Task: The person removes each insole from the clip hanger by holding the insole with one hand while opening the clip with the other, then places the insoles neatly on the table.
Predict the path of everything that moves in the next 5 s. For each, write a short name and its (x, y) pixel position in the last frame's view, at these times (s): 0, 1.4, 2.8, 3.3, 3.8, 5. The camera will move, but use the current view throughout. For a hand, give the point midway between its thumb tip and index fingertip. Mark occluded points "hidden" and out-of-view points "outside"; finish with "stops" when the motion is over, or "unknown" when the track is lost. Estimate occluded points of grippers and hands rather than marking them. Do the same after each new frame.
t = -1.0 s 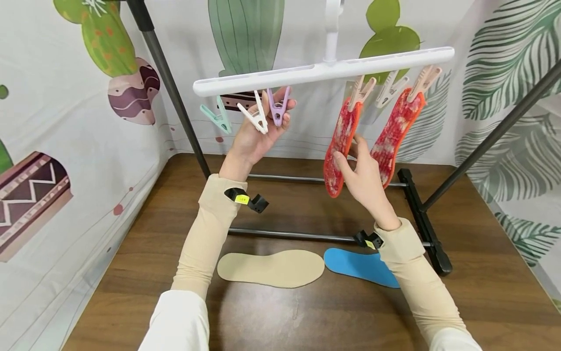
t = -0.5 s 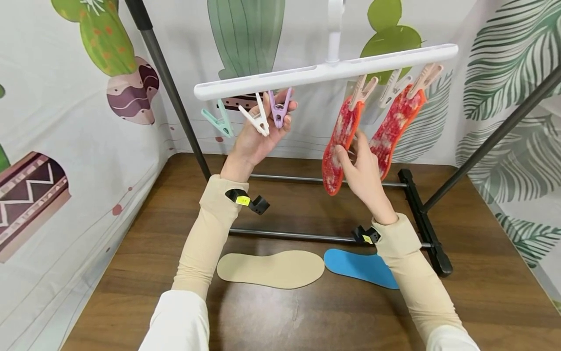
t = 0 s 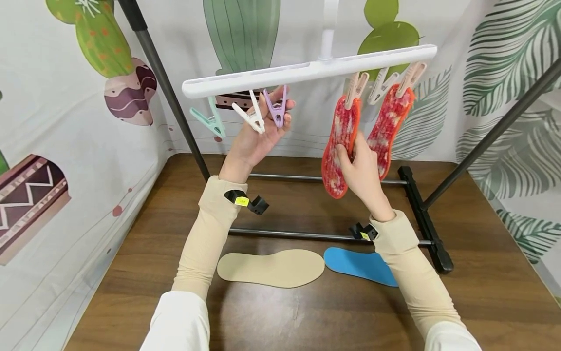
red patterned insole: (340, 146) (341, 152) (341, 155) (338, 157) (337, 158) (338, 164)
white clip hanger: (316, 69) (305, 70) (299, 68) (298, 68) (301, 68) (305, 69)
left hand: (277, 92) (277, 93) (327, 93) (342, 91) (349, 85) (353, 84)
right hand: (344, 139) (346, 145) (345, 148) (342, 149) (340, 153) (341, 159)

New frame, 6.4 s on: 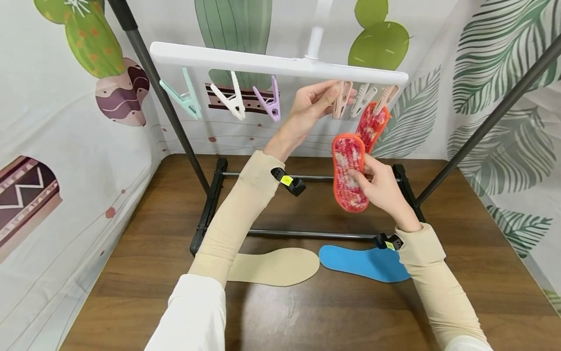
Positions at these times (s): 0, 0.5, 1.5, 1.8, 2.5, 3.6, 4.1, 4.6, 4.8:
red patterned insole: (350, 173) (366, 174) (399, 172) (410, 170) (442, 168) hidden (475, 177) (466, 189) (463, 194)
right hand: (351, 166) (369, 166) (409, 161) (421, 162) (456, 167) unknown

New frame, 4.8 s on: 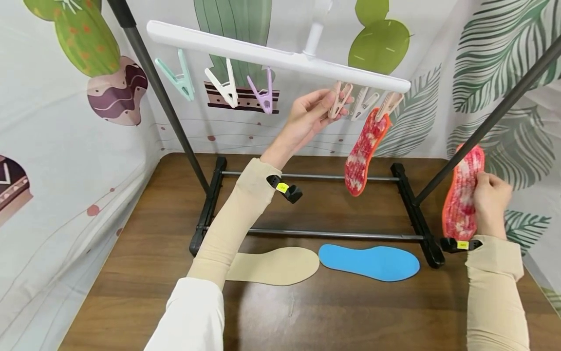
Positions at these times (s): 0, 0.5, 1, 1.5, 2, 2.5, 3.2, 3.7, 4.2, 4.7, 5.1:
red patterned insole: (463, 193) (458, 198) (451, 204) (445, 210) (444, 214) stops
red patterned insole: (366, 151) (366, 151) (366, 151) (366, 151) (366, 151) (366, 151) (366, 151) (366, 151) (366, 151) (389, 169) (385, 173)
white clip hanger: (295, 61) (296, 62) (297, 61) (300, 63) (312, 64) (316, 64) (314, 63) (315, 62) (316, 62) (317, 63) (309, 59)
left hand: (341, 93) (341, 93) (342, 95) (346, 95) (353, 96) (355, 97) (354, 98) (356, 99) (359, 102) (360, 105) (357, 107)
right hand: (483, 174) (474, 179) (464, 185) (456, 191) (450, 193) (460, 189) (500, 162) (481, 157) (399, 158) (376, 164) (373, 167)

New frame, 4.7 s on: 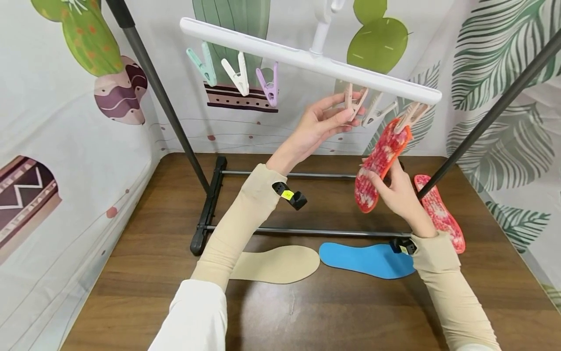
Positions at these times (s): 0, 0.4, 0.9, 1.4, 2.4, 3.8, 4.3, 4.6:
red patterned insole: (381, 164) (377, 169) (374, 169) (370, 173) (361, 181) (363, 183) (365, 189) (385, 184)
white clip hanger: (315, 61) (308, 58) (304, 58) (304, 58) (300, 57) (299, 57) stops
left hand: (357, 103) (354, 105) (363, 126) (383, 133) (391, 124) (391, 119) (399, 117) (401, 115)
right hand: (375, 162) (372, 165) (370, 168) (364, 174) (354, 183) (358, 189) (363, 197) (377, 188)

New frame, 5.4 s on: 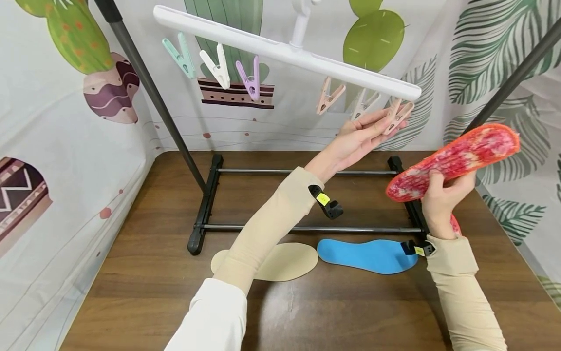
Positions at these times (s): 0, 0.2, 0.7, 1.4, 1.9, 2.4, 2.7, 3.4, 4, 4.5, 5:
red patterned insole: (454, 162) (472, 159) (490, 162) (511, 165) (509, 159) (487, 171) (474, 181) (461, 193) (457, 199) stops
white clip hanger: (294, 55) (294, 54) (294, 55) (294, 54) (297, 56) (295, 54) (294, 55) (293, 54) (294, 54) (296, 56) (305, 58)
left hand: (396, 114) (396, 114) (396, 114) (397, 117) (402, 122) (400, 124) (398, 124) (396, 124) (395, 126) (399, 124) (408, 119)
right hand: (449, 157) (470, 155) unknown

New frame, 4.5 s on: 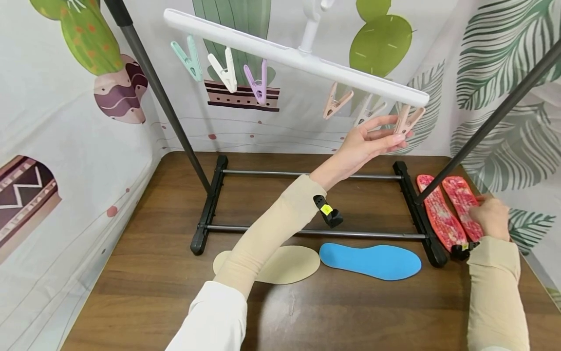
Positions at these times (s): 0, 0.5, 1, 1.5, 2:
white clip hanger: (302, 59) (311, 61) (314, 62) (318, 62) (318, 61)
left hand: (405, 128) (414, 123) (419, 120) (426, 120) (422, 126)
right hand: (482, 206) (486, 201) (527, 157) (463, 129) (432, 117)

